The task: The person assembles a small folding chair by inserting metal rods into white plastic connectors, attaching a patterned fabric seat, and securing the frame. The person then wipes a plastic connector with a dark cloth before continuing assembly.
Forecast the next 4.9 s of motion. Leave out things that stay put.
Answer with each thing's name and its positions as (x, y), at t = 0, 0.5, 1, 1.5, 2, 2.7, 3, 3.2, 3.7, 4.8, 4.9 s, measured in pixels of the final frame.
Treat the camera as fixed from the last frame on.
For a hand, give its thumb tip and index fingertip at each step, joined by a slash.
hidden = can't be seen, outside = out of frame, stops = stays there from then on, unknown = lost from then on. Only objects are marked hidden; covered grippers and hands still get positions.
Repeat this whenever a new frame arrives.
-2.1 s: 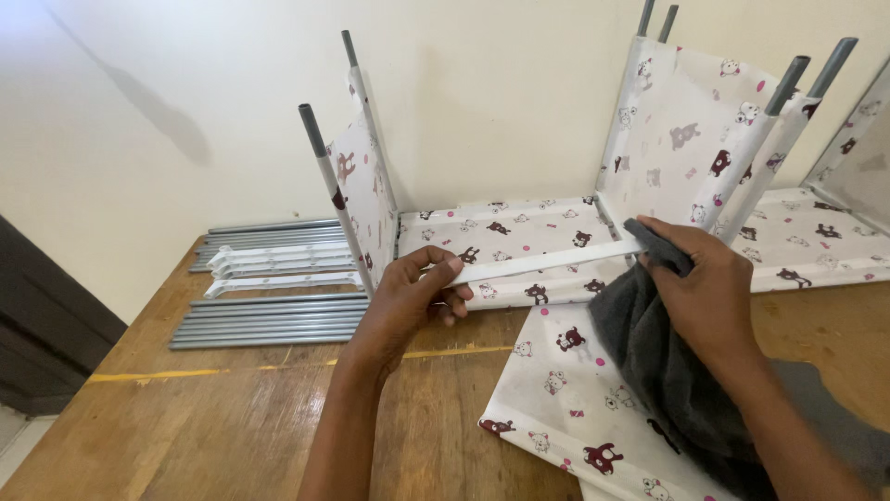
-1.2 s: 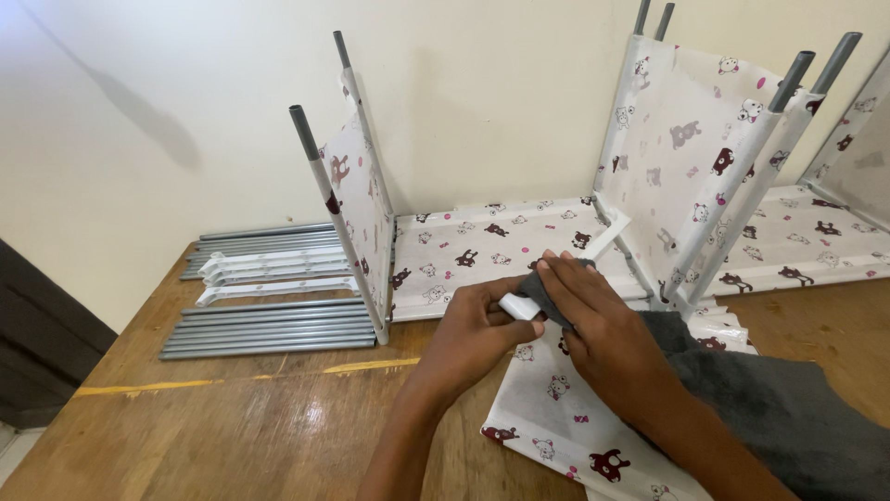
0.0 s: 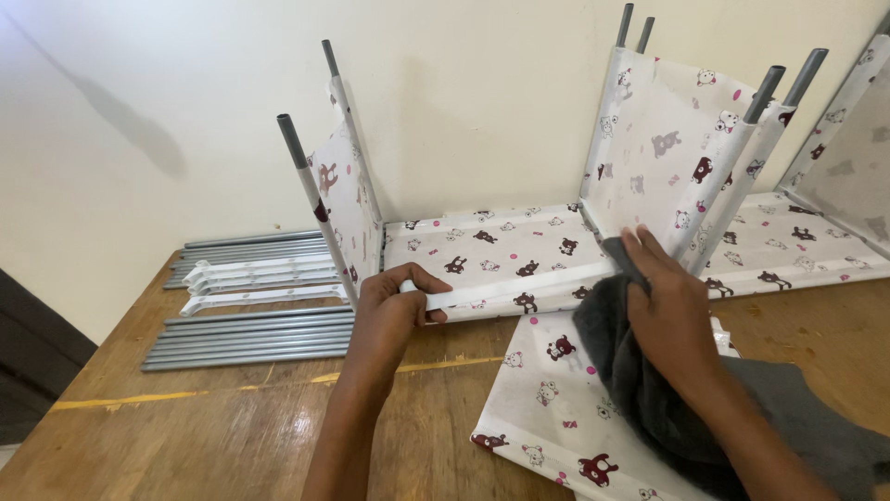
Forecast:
white plastic connector: (521, 284) (538, 270) (572, 261) (577, 272) (543, 278) (510, 282) (557, 288) (565, 286) (554, 264) (576, 288) (574, 291)
dark gray cloth: (688, 383) (673, 365) (705, 394) (703, 397) (710, 398) (680, 385) (731, 407) (740, 411) (711, 411) (866, 379) (862, 388)
left hand: (417, 314)/(442, 304) (463, 297)/(446, 255) (515, 305)/(494, 253) (509, 306)/(486, 254) (476, 289)/(460, 237) (434, 283)/(418, 251) (532, 307)/(510, 296) (526, 309)/(511, 294) (488, 276)/(462, 270) (477, 273)/(461, 267) (474, 274)/(458, 269)
right hand: (638, 280)/(629, 230) (658, 257)/(674, 229) (551, 328)/(526, 272) (567, 321)/(529, 270) (598, 292)/(573, 244) (644, 269)/(635, 221) (578, 306)/(563, 261) (567, 319)/(545, 275) (626, 295)/(603, 258) (861, 358)/(852, 295) (853, 355)/(851, 294)

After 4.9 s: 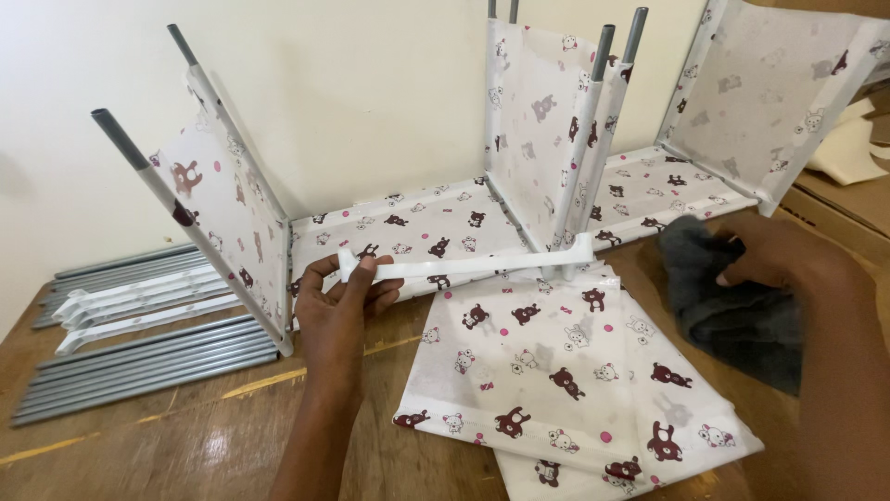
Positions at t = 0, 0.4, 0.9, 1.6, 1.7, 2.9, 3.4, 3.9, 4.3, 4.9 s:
white plastic connector: (469, 263) (423, 271) (210, 330) (182, 427) (178, 438) (173, 457) (173, 458) (179, 459) (183, 454) (171, 460)
dark gray cloth: (726, 306) (700, 320) hidden hidden hidden hidden hidden hidden hidden hidden
gray metal rod: hidden hidden hidden hidden hidden hidden (181, 253) (103, 245) (0, 263) (139, 254)
left hand: (367, 262)/(354, 260) (318, 252)/(295, 255) (36, 312)/(71, 333) (78, 483)/outside outside (153, 484)/(162, 459) (159, 480)/(157, 462) (160, 483)/(169, 459) (164, 477)/(163, 454) (232, 410)/(229, 388)
right hand: (717, 280)/(711, 227) (546, 273)/(536, 237) (338, 343)/(339, 329) (277, 382)/(280, 368) (274, 385)/(279, 375) (221, 245)/(225, 240) (213, 242)/(211, 243) (130, 236)/(133, 238) (22, 301)/(19, 286) (158, 329)/(160, 317)

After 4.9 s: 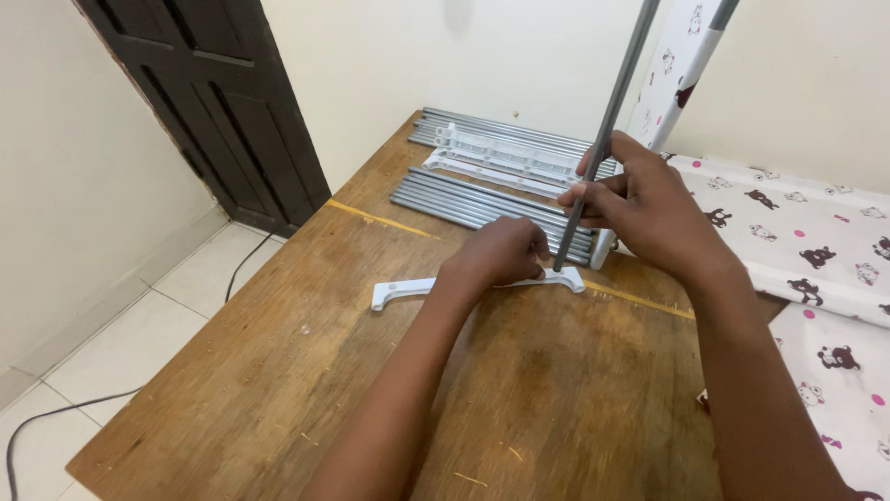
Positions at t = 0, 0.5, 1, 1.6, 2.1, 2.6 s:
white plastic connector: (477, 283) (469, 286) (469, 285) (468, 284) (468, 282) (435, 274)
gray metal rod: (612, 111) (618, 119) (611, 118) (603, 116) (611, 103) (544, 83)
left hand: (537, 278)/(540, 259) (529, 280)/(535, 267) (529, 281)/(532, 270) (568, 260)/(551, 252) (566, 260)/(548, 256) (495, 276)/(492, 259)
right hand: (585, 184)/(585, 175) (577, 203)/(580, 192) (571, 204)/(574, 188) (564, 221)/(567, 215) (562, 225)/(566, 220) (530, 224)/(536, 201)

